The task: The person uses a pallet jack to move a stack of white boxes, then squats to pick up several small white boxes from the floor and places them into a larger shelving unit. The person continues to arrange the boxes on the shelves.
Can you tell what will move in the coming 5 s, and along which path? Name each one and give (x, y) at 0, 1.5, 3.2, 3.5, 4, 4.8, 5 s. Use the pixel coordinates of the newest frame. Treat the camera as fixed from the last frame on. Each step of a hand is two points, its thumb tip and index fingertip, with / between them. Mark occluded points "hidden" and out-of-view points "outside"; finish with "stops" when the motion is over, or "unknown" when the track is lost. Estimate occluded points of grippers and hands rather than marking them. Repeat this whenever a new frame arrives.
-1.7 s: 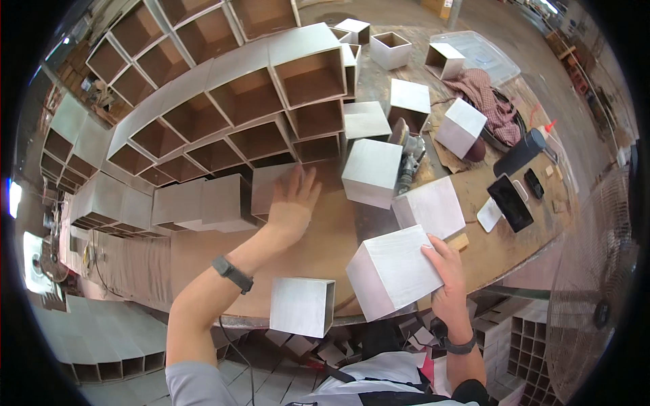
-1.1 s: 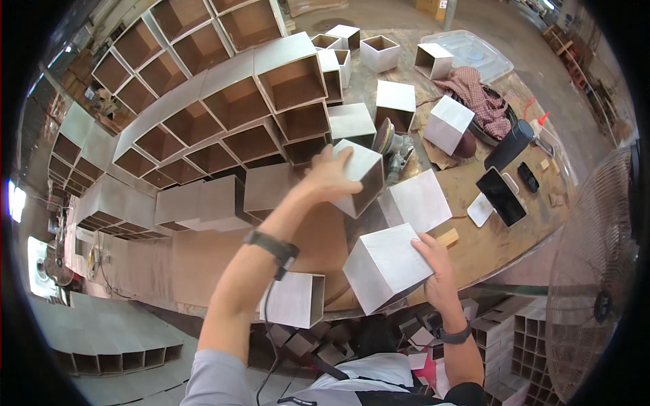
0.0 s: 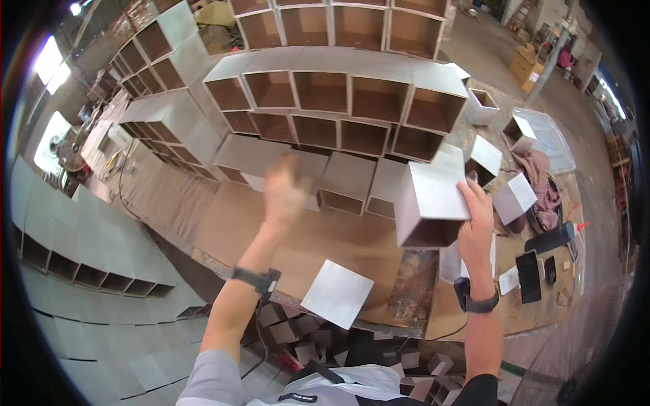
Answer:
white open wooden box: (434, 203) (397, 176) stops
white open wooden box: (308, 178) (278, 182) (265, 135) (219, 154) (220, 179) (232, 170) (236, 159)
white open wooden box: (236, 159) (224, 167) (267, 168) stops
white open wooden box: (261, 167) (259, 177) (313, 183) (305, 173) stops
left hand: (308, 183)/(293, 157) (247, 178)/(238, 177) (285, 194)/(285, 181) (236, 204)/(211, 186) (203, 200)/(203, 193) (225, 184)/(224, 182) (225, 175)/(220, 173)
right hand: (472, 219)/(462, 185) (287, 194)/(291, 146) (264, 130)/(306, 113) (219, 154)/(257, 131) (258, 245)/(259, 216) (392, 334)/(393, 317) (392, 333)/(396, 317)

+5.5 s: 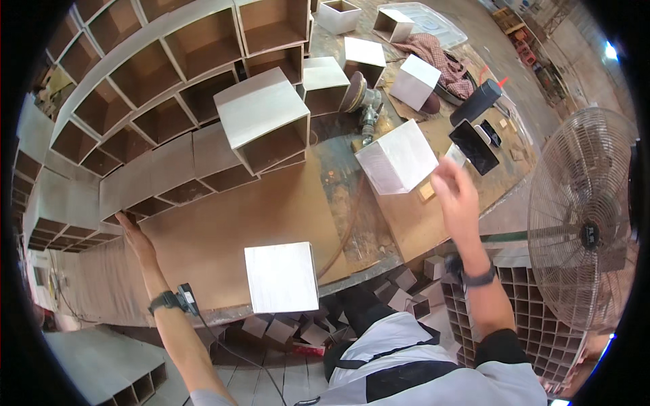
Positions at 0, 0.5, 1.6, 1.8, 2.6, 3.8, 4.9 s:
white open wooden box: (281, 277) (279, 274) (213, 252) (243, 245) (243, 245) (149, 152) hidden
white open wooden box: (397, 157) (386, 179) (376, 165) (366, 175) (353, 176) (190, 136) hidden
left hand: (118, 217)/(120, 210) (285, 310)/(248, 274) (192, 285)/(191, 277) (215, 263)/(186, 250) (249, 127)/(233, 120) (135, 183)/(128, 175) (271, 351)/(266, 351)
right hand: (428, 182)/(436, 162) (407, 180)/(403, 171) (383, 195)/(375, 190) (368, 208)/(366, 209) (376, 174)/(382, 178) (219, 156)/(220, 126) (365, 315)/(360, 304)

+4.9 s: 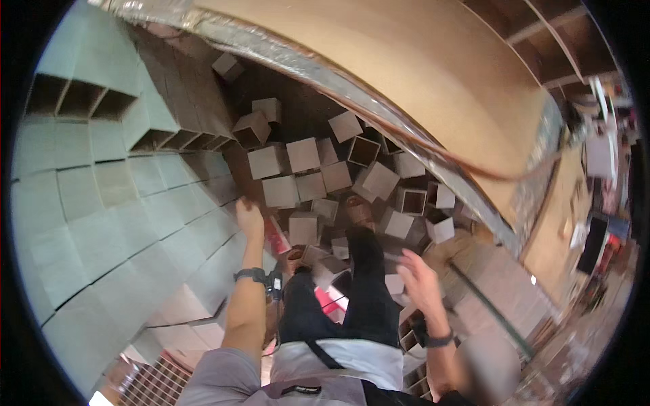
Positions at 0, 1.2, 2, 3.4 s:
white open wooden box: (379, 182) (380, 173) (379, 177) (386, 202)
white open wooden box: hidden (367, 189) (330, 196) (343, 208)
white open wooden box: (304, 228) (304, 228) (304, 228) (299, 214)
left hand: (252, 204)/(245, 200) (368, 193)/(357, 190) (318, 196)/(313, 189) (323, 231)/(313, 217)
right hand: (401, 268)/(405, 252) (391, 183)/(397, 157) (393, 176)/(394, 166) (363, 234)/(371, 236)

